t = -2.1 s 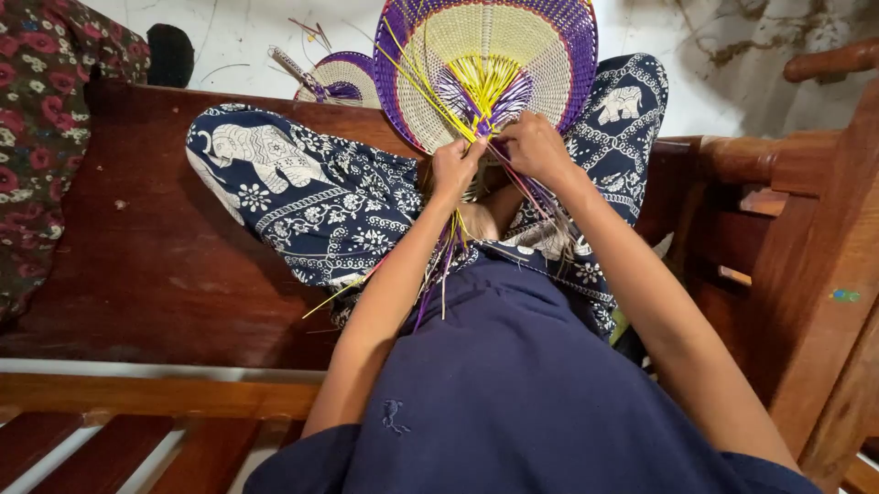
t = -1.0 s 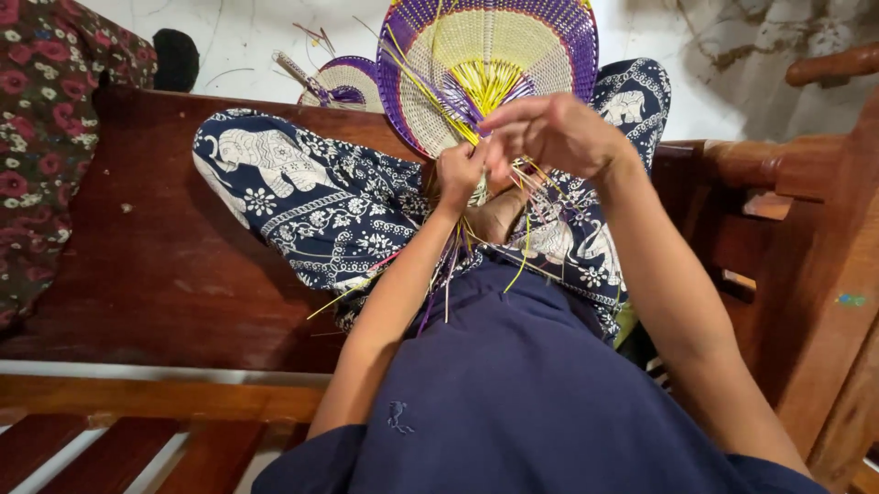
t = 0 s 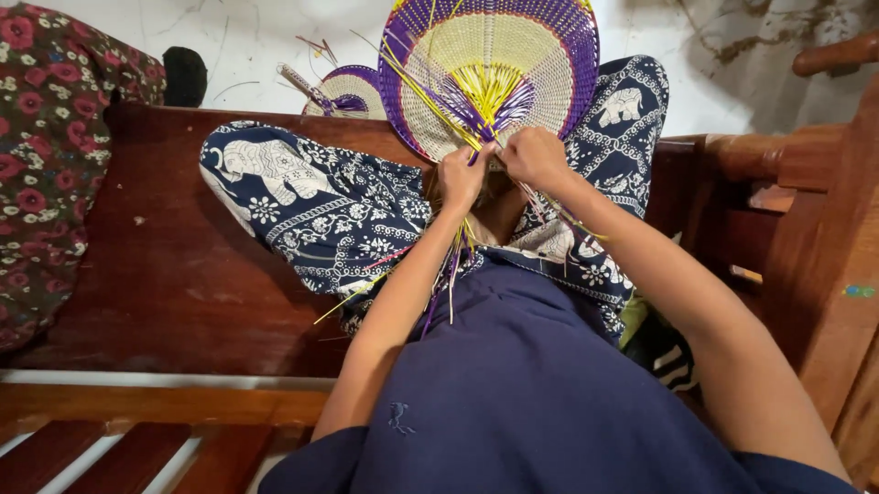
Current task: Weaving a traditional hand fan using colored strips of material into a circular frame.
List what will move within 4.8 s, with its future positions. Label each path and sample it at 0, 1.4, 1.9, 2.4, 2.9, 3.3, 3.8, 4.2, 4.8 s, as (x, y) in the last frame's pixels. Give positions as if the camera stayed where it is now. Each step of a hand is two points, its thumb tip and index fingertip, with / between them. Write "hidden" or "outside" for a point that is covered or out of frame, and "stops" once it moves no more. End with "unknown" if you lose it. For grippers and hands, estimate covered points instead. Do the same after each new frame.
left hand: (490, 147)/(477, 169) (486, 159)/(484, 160) (478, 163)/(479, 164) (483, 160)/(483, 157) stops
right hand: (505, 154)/(514, 157) (453, 197)/(459, 207) (477, 128)/(506, 133) (504, 159)/(499, 162) (496, 130)/(502, 151) (484, 169)/(497, 169) (486, 163)/(487, 158) (497, 171)/(502, 178) (619, 204)/(638, 204)

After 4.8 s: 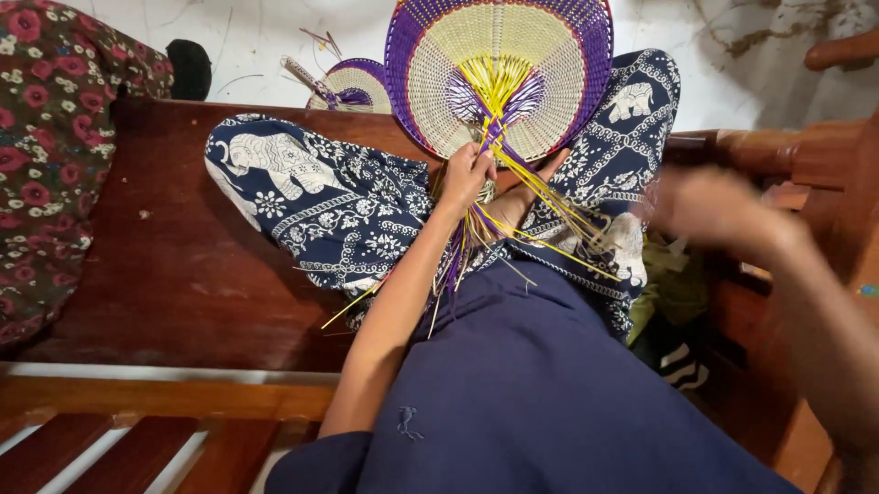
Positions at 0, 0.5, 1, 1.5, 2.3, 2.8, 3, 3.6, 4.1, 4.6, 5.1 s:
large purple, cream and yellow woven fan with loose strips: (496, 67) (493, 69) (495, 72) (493, 68) (488, 68) (488, 66) (487, 66) (484, 68) (494, 65) (486, 66) (479, 53)
left hand: (491, 153)/(492, 164) (493, 155)/(490, 158) (491, 158)/(487, 166) (485, 157)/(484, 153) (470, 152)/(467, 154) (475, 144)/(477, 153) (470, 148)/(474, 155) (508, 207)/(495, 209) (477, 153)/(482, 166) (475, 147)/(471, 159) (441, 140)/(439, 155)
right hand: (631, 205)/(650, 204) (503, 157)/(502, 147) (493, 173)/(502, 145) (487, 148)/(503, 146) (497, 160)/(501, 147) (488, 134)/(494, 144) (490, 140)/(489, 150) (479, 148)/(499, 150) (491, 162)/(495, 163) (490, 165)/(492, 166) (475, 140)/(463, 136)

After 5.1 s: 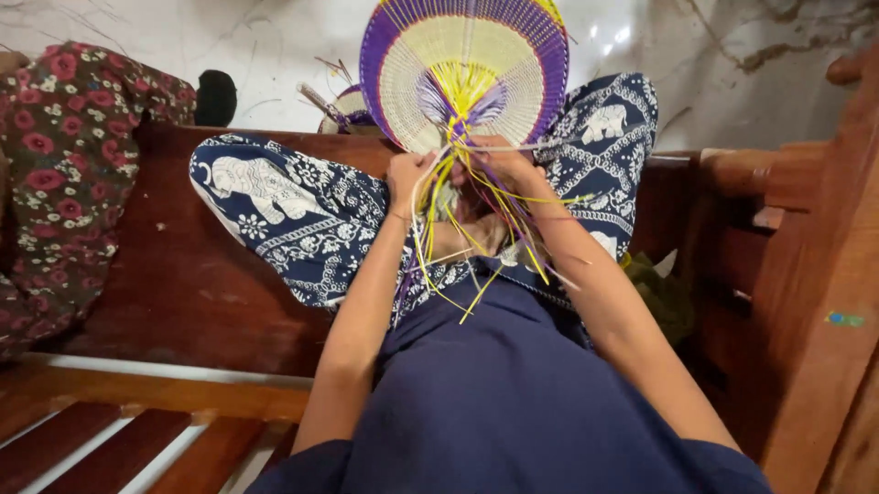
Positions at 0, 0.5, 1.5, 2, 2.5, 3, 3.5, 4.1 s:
left hand: (432, 153)/(430, 168) (443, 140)/(437, 160) (474, 146)/(456, 155) (457, 157)/(456, 162) (457, 146)/(454, 149) (459, 148)/(454, 150) (459, 161)/(457, 169) (465, 161)/(461, 164)
right hand: (456, 154)/(447, 150) (455, 156)/(456, 156) (464, 163)/(450, 154) (464, 160)/(453, 151) (465, 159)/(459, 154) (473, 158)/(463, 151) (472, 157)/(460, 153) (466, 151)/(466, 151)

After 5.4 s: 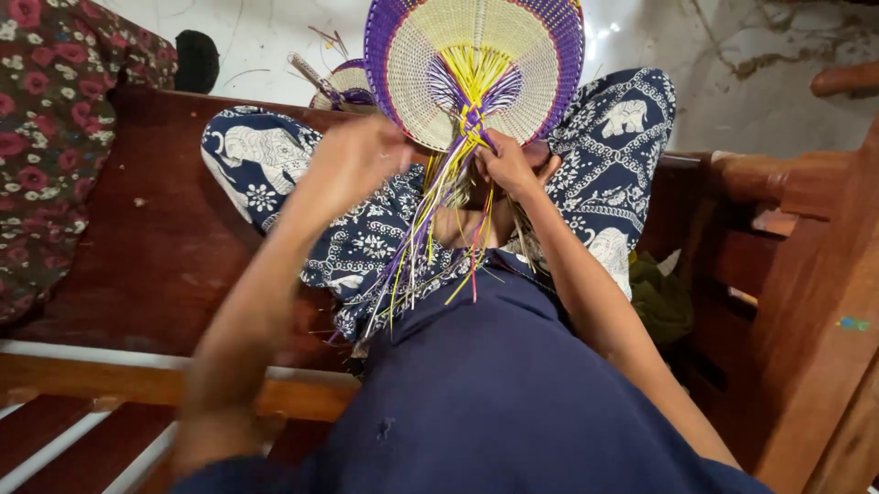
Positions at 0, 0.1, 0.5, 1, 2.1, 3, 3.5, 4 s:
large purple, cream and yellow woven fan with loose strips: (475, 56) (475, 54) (471, 58) (472, 61) (466, 59) (471, 75) (482, 69) (484, 67)
left hand: (415, 160)/(402, 142) (440, 146)/(434, 151) (464, 145)/(460, 144) (472, 156)/(463, 158) (451, 164)/(445, 140) (455, 170)/(458, 170) (456, 165)/(459, 166) (464, 166)/(448, 154)
right hand: (477, 148)/(475, 152) (475, 147)/(475, 155) (470, 145)/(472, 149) (475, 146)/(473, 150) (472, 166)/(475, 140) (492, 177)/(480, 154) (495, 169)/(487, 153) (490, 163)/(485, 152)

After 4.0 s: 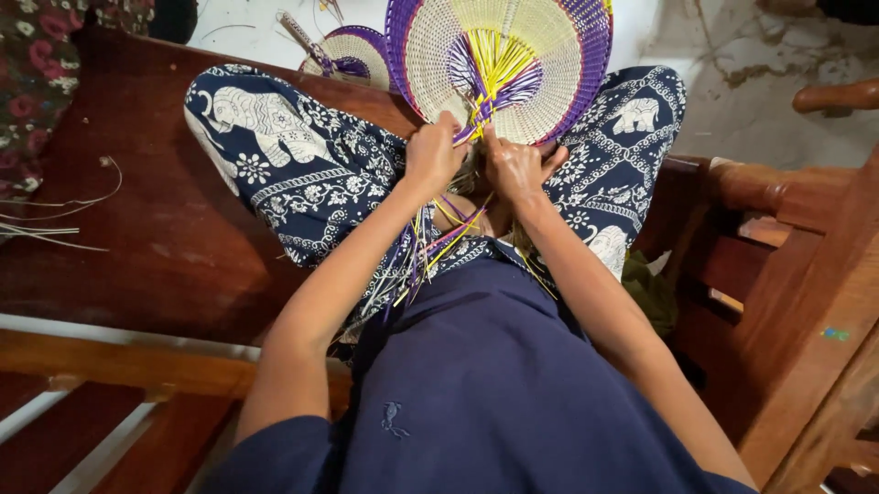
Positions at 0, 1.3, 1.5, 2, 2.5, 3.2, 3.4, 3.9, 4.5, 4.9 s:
left hand: (470, 148)/(454, 134) (477, 132)/(475, 133) (478, 134)/(475, 143) (483, 136)/(480, 148) stops
right hand: (495, 147)/(490, 135) (485, 158)/(486, 153) (481, 156)/(489, 151) (463, 102)/(466, 117) (486, 158)/(490, 155) (505, 138)/(504, 142) (494, 144)/(498, 137) (490, 144)/(500, 140) stops

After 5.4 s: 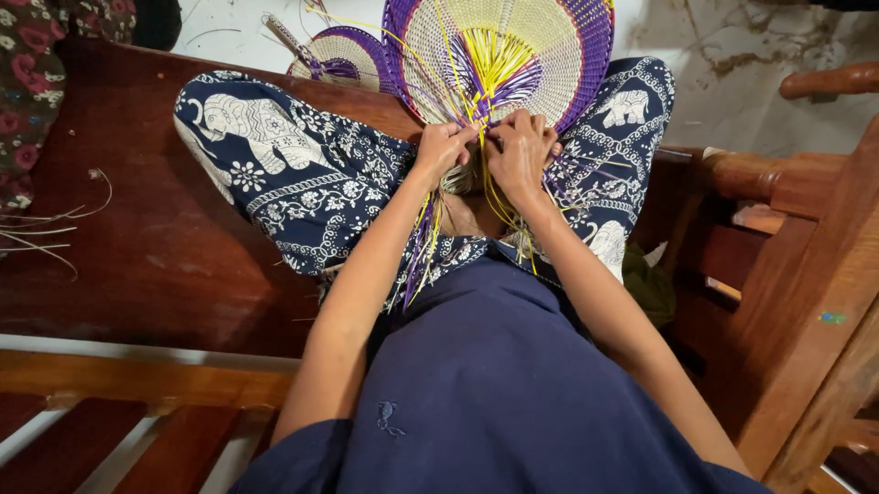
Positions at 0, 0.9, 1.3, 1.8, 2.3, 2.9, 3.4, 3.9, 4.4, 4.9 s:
left hand: (480, 128)/(477, 144) (481, 128)/(478, 142) (484, 130)/(478, 146) (483, 132)/(473, 143) (480, 125)/(473, 142) (491, 128)/(481, 144) (490, 139)/(479, 140) (478, 144)/(473, 140) stops
right hand: (488, 143)/(494, 141) (491, 149)/(500, 136) (493, 142)/(501, 141) (474, 110)/(481, 110) (496, 135)/(489, 111) (490, 166)/(489, 176) (440, 193)/(451, 216) (500, 123)/(506, 134) (478, 128)/(482, 130) (492, 147)/(491, 145)

